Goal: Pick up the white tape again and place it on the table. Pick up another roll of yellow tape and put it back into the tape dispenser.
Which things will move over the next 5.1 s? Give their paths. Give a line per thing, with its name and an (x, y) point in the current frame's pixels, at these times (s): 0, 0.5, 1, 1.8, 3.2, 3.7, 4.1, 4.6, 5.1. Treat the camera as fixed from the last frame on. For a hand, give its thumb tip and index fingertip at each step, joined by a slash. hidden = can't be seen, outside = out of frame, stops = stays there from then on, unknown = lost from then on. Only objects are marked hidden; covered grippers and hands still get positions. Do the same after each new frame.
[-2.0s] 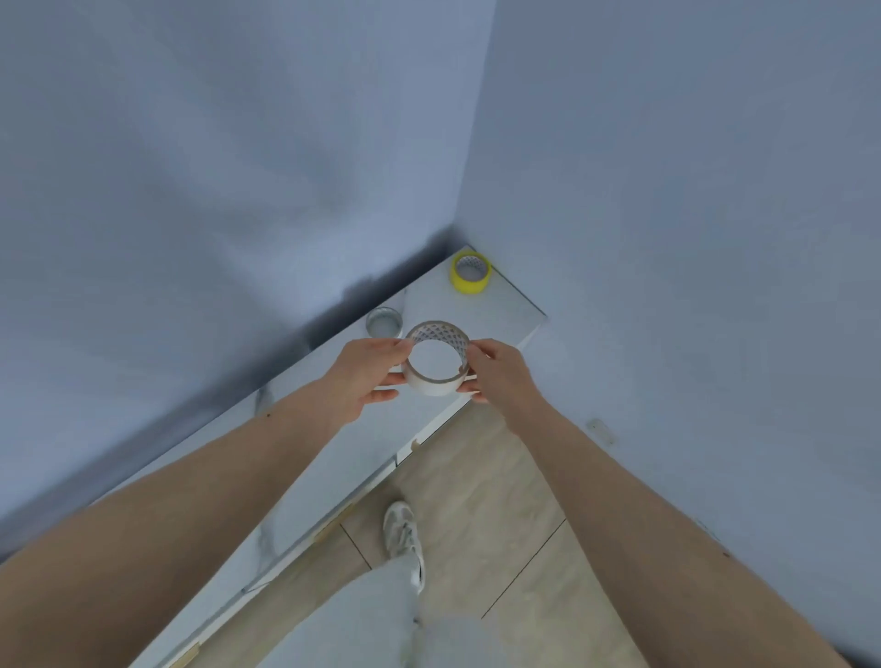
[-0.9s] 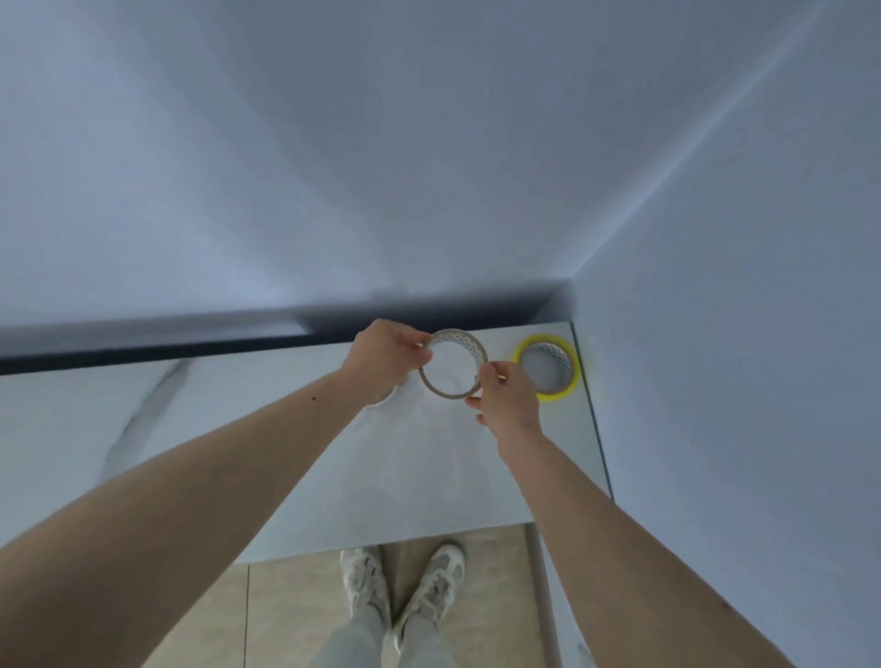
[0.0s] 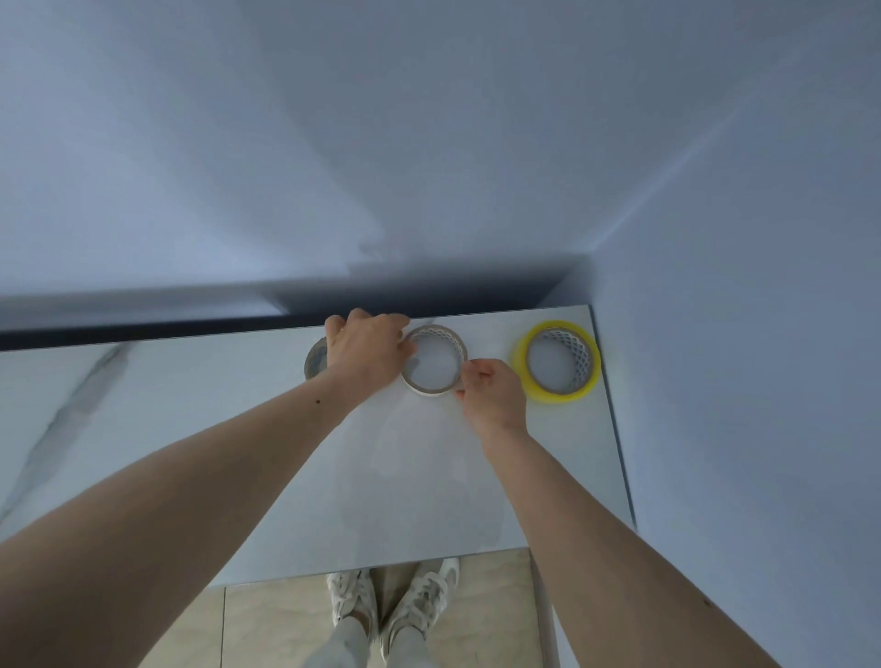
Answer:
yellow tape roll: (557, 362) (555, 360) (545, 342) (416, 298) hidden hidden hidden hidden hidden
left hand: (408, 332)/(406, 324) (442, 322)/(433, 301) (476, 330)/(471, 312) (400, 223)/(433, 267) unknown
right hand: (462, 362)/(456, 368) (522, 386)/(534, 371) (539, 346)/(536, 360) (393, 310)/(400, 246) unknown

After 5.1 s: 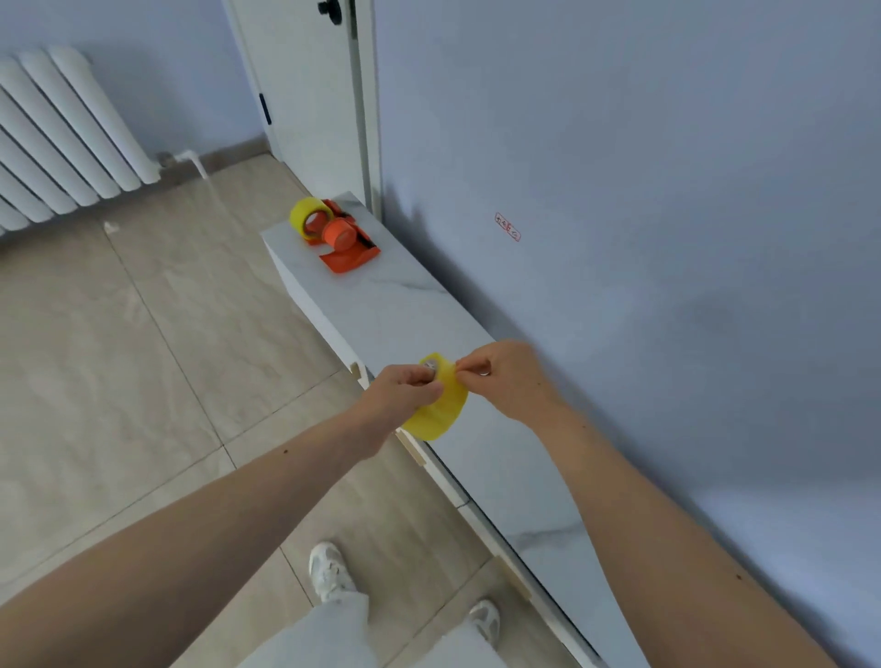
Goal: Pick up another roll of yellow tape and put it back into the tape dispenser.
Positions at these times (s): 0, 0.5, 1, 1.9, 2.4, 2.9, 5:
yellow tape roll: (435, 397) (357, 335) (344, 253) (294, 198) (321, 211) (334, 220) (340, 237)
left hand: (444, 388)/(440, 398) (361, 320)/(364, 336) (348, 234)/(348, 260) (301, 187)/(314, 199) (323, 198)/(334, 209) (335, 214)/(344, 220) (347, 216)/(355, 227)
right hand: (465, 378)/(460, 381) (381, 312)/(378, 314) (365, 236)/(365, 239) (316, 181)/(314, 180) (336, 198)/(340, 203) (353, 209)/(351, 215) (363, 227)/(361, 231)

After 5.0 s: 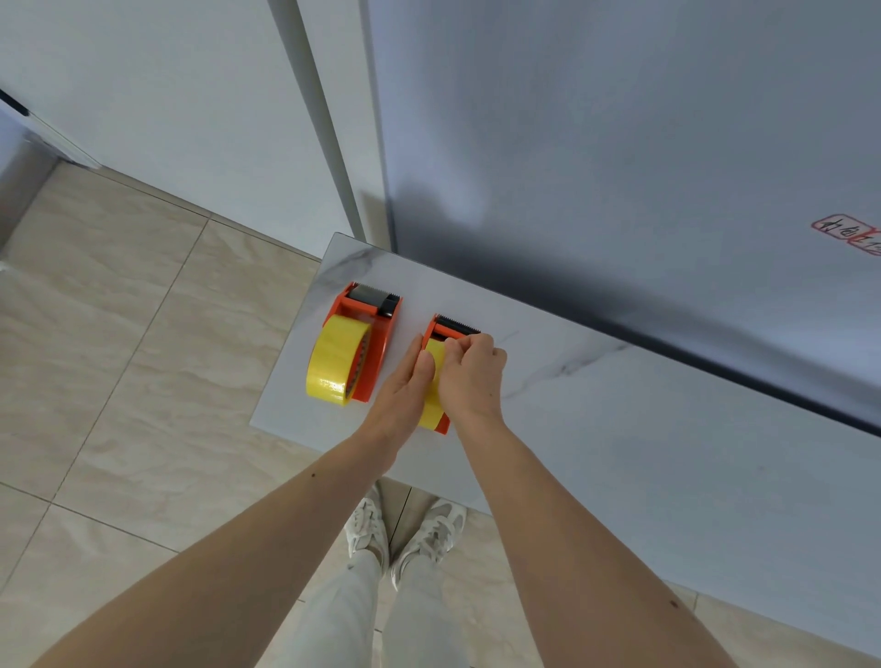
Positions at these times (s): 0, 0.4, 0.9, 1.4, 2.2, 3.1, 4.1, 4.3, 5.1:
yellow tape roll: (432, 384) (433, 380) (432, 383) (434, 384) (434, 394) (435, 417) (428, 425) (425, 423) (429, 440)
orange tape dispenser: (443, 361) (446, 362) (446, 370) (448, 370) (458, 396) (470, 416) (470, 419) (463, 413) (473, 416)
left hand: (429, 343)/(434, 337) (425, 354)/(435, 365) (431, 349)/(410, 388) (436, 352)/(419, 379) (458, 411)/(427, 379) (476, 429)/(429, 401) (467, 427)/(420, 415) (456, 427)/(417, 411) (452, 426)/(418, 409)
right hand: (457, 334)/(457, 343) (455, 337)/(452, 349) (471, 341)/(470, 353) (479, 360)/(472, 377) (500, 347)/(498, 360) (554, 322)/(545, 330) (584, 294)/(582, 303) (592, 289)/(589, 299) (594, 285)/(590, 292)

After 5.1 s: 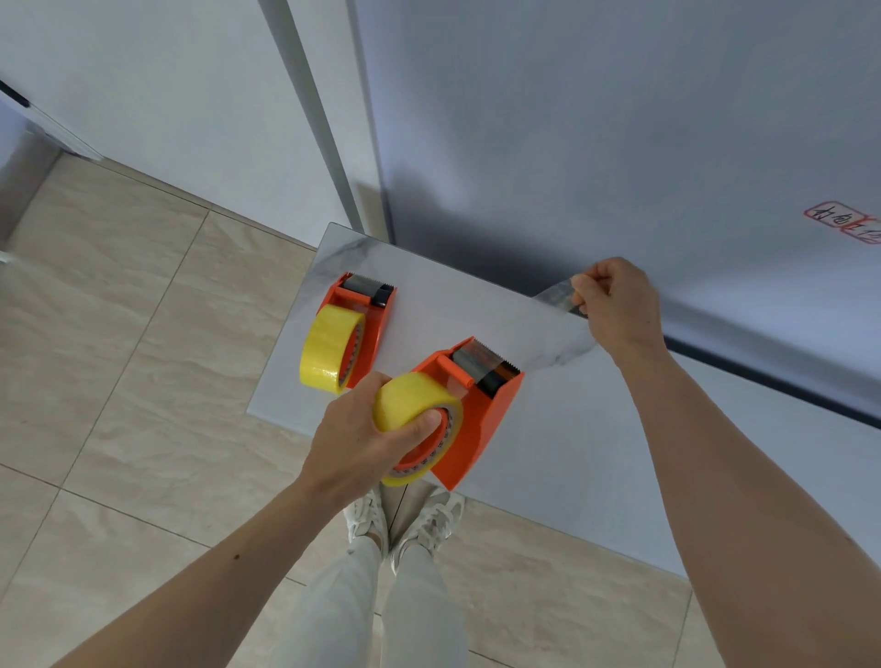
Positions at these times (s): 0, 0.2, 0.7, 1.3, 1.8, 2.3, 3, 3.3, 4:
yellow tape roll: (417, 427) (413, 426) (403, 389) (405, 351) (408, 358) (420, 364) stops
orange tape dispenser: (463, 405) (457, 404) (448, 362) (440, 324) (437, 335) (433, 351) stops
left hand: (438, 414)/(408, 398) (442, 418)/(402, 396) (414, 364)/(394, 356) (403, 305)/(388, 316) (444, 329)/(396, 327) (444, 362)/(411, 347) (443, 355)/(416, 342) (440, 355)/(413, 345) (452, 365)/(409, 343)
right hand: (585, 275)/(582, 282) (581, 268)/(578, 276) (550, 324)/(550, 311) (460, 372)/(445, 353) (463, 346)/(437, 356) (474, 360)/(424, 370) (472, 360)/(421, 368) (460, 350)/(410, 347) (467, 363)/(437, 391)

